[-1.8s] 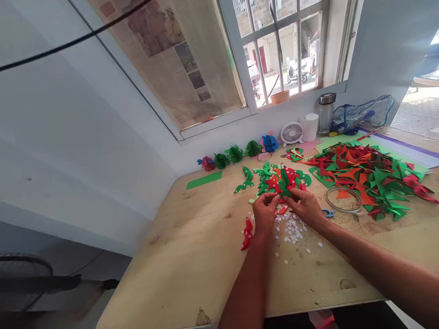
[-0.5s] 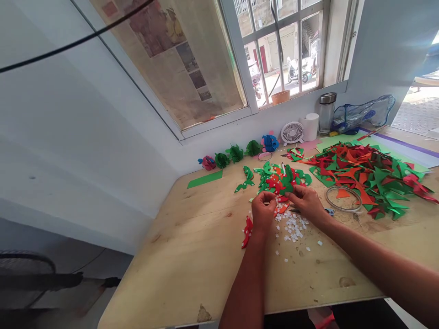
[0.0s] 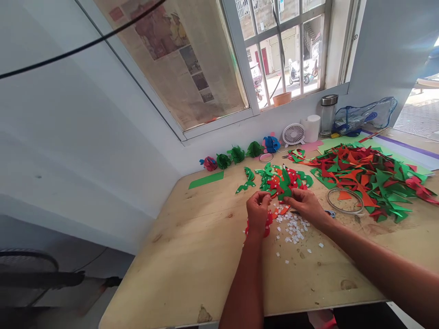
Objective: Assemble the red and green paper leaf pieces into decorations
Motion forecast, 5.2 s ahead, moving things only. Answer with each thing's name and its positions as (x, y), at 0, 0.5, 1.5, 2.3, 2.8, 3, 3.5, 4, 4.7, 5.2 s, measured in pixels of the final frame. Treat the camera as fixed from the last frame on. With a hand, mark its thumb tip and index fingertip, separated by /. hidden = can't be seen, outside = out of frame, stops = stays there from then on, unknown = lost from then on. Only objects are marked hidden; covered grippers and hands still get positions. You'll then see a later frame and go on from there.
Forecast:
green paper leaf stack: (285, 187) (278, 198) (277, 201) (280, 202) (268, 200) (268, 203) (273, 204) (282, 203) (287, 199) (291, 201)
left hand: (271, 196)/(272, 196) (277, 196)/(275, 195) (275, 195)/(272, 197) (277, 197)/(275, 194) (264, 196)/(259, 194) (267, 196)/(262, 193) (275, 196)/(271, 194) (285, 197)/(281, 196) (293, 204)/(290, 194) (294, 200)/(289, 197)
right hand: (283, 197)/(290, 205) (278, 209)/(283, 214) (282, 208)/(291, 213) (281, 206)/(286, 212) (314, 168)/(315, 158) (382, 166)/(390, 156) (392, 176)/(400, 168) (288, 194)/(286, 194) (290, 197)/(291, 200) (293, 195)/(295, 196)

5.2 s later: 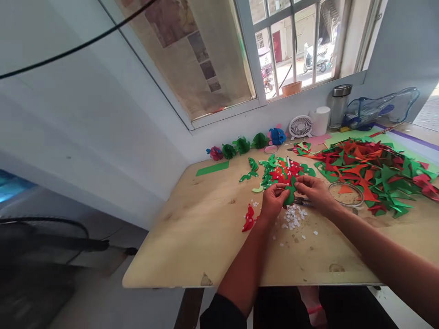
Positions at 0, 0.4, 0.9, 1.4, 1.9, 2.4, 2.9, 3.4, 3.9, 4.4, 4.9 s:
green paper leaf stack: (290, 192) (288, 189) (293, 190) (291, 192) (290, 195) (289, 195) (288, 198) (291, 192) (298, 190) (302, 195) (292, 190)
red paper leaf with white dots: (248, 218) (248, 218) (247, 216) (239, 205) stops
red paper leaf with white dots: (265, 214) (265, 214) (265, 214) (265, 214) (267, 209) (272, 206) (273, 203) (264, 203) (256, 200) (251, 206) (251, 206)
left hand: (293, 191)/(289, 188) (282, 183)/(283, 186) (250, 221)/(249, 219) (259, 211)/(259, 212) (261, 217)/(263, 211) (264, 214)/(264, 214) (272, 201)/(268, 201) (260, 204)/(260, 204) (252, 199)/(253, 197) (302, 194)/(301, 182) (292, 192)/(294, 181)
right hand: (292, 186)/(294, 188) (293, 184)/(297, 188) (294, 184)/(297, 182) (292, 187)/(294, 187) (290, 190)/(293, 189) (289, 189)/(292, 190) (289, 191)/(291, 193) (290, 187)/(296, 191) (299, 180)/(300, 181) (301, 183)/(296, 184) (295, 185)/(288, 184)

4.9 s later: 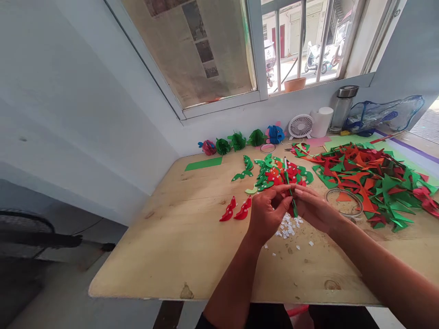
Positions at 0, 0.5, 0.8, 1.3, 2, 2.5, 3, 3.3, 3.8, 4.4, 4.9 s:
green paper leaf stack: (292, 196) (292, 198) (290, 195) (290, 195) (292, 197) (289, 199) (298, 189) (297, 191) (297, 193) (296, 194) (294, 196)
green paper leaf with white dots: hidden hidden hidden hidden hidden hidden hidden hidden (253, 183) (241, 184) (241, 194)
left hand: (292, 200)/(294, 187) (290, 199)/(291, 190) (289, 200)/(291, 190) (288, 200)/(289, 190) (287, 196)/(283, 194) (285, 199)/(285, 198) (253, 186)/(254, 184) (258, 186)/(258, 182) (248, 188)/(249, 189) (232, 187)/(235, 187) (248, 193)/(243, 196)
right hand: (295, 191)/(286, 189) (291, 193)/(284, 193) (289, 195)/(280, 194) (292, 190)/(285, 195) (289, 192)/(289, 190) (284, 199)/(285, 200) (295, 187)/(299, 185) (294, 187)/(299, 187) (293, 188)/(297, 187) (292, 189)/(296, 188) (290, 191)/(294, 190)

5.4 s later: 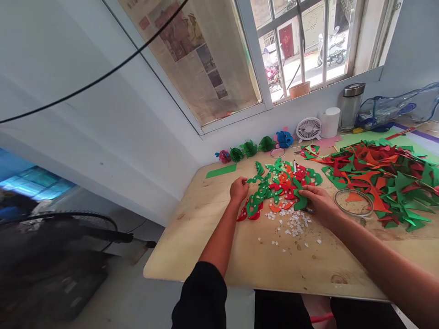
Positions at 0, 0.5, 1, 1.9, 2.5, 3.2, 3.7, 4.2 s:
green paper leaf stack: (300, 196) (301, 197) (299, 199) (297, 201) stops
green paper leaf with white dots: (252, 179) (245, 184) hidden hidden hidden hidden hidden hidden
light green paper leaf: hidden hidden hidden (272, 166) hidden hidden (279, 165) (259, 168)
left hand: (247, 185)/(248, 182) (242, 193)/(243, 193) (256, 192)/(256, 190) (262, 178)/(267, 172) (270, 173)/(272, 172) (273, 171)/(277, 167) (277, 173)/(279, 172) (256, 169)/(263, 164)
right hand: (296, 193)/(300, 191) (296, 194)/(300, 192) (295, 196)/(298, 193) (293, 195)/(295, 195) (290, 196)/(292, 196) (290, 196)/(290, 199) (291, 194)/(291, 199) (292, 193)/(293, 197)

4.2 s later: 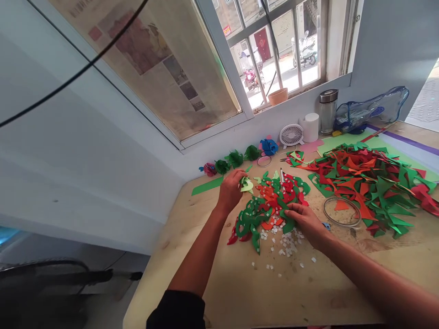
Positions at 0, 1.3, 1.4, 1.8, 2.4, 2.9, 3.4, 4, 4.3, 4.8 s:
green paper leaf stack: (288, 219) (336, 210) (344, 213) (354, 217) (346, 227) (349, 228) (331, 236) (317, 228) (310, 237) (302, 233)
red paper leaf with white dots: hidden (309, 208) (309, 208) (309, 208) (309, 208) (297, 200) (301, 226) (299, 218) (291, 228) (284, 226)
left hand: (244, 185)/(250, 179) (299, 195)/(307, 188) (305, 193)/(311, 189) (288, 200)/(295, 198) (294, 207)/(300, 201) (294, 207)/(296, 208) (294, 227)/(299, 229) (285, 222)/(285, 217) (287, 225)/(285, 224) (285, 235)/(281, 227)
right hand: (283, 211)/(284, 213) (338, 204)/(343, 202) (345, 205)/(350, 203) (354, 210)/(360, 206) (345, 219)/(350, 216) (348, 221)/(352, 218) (329, 230)/(325, 223) (318, 223)/(317, 222) (310, 229)/(309, 225) (304, 227)/(303, 225)

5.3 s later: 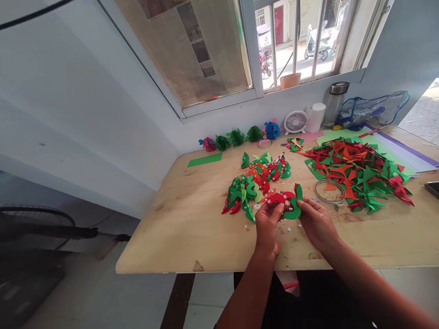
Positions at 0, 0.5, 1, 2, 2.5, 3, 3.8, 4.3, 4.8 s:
green paper leaf stack: (294, 206) (295, 215) (294, 213) (292, 214) (292, 210) (292, 212) (290, 209) (286, 203) (287, 202)
red paper leaf with white dots: (280, 198) (273, 199) (298, 220) (295, 217) (294, 219) (295, 223) (293, 221) stops
left hand: (284, 204)/(282, 201) (272, 201)/(268, 200) (295, 217)/(291, 216) (293, 214)/(290, 215) (295, 214)/(290, 215) (296, 217)/(290, 216) (294, 214)/(289, 216) (290, 212)/(286, 213) (289, 211)/(285, 213)
right hand: (298, 202)/(296, 200) (297, 210)/(294, 208) (297, 210)/(292, 211) (295, 212)/(291, 212) (295, 213)/(291, 214) (295, 215)/(291, 219) (292, 213)/(291, 209) (292, 210)/(289, 214) (289, 210)/(288, 213)

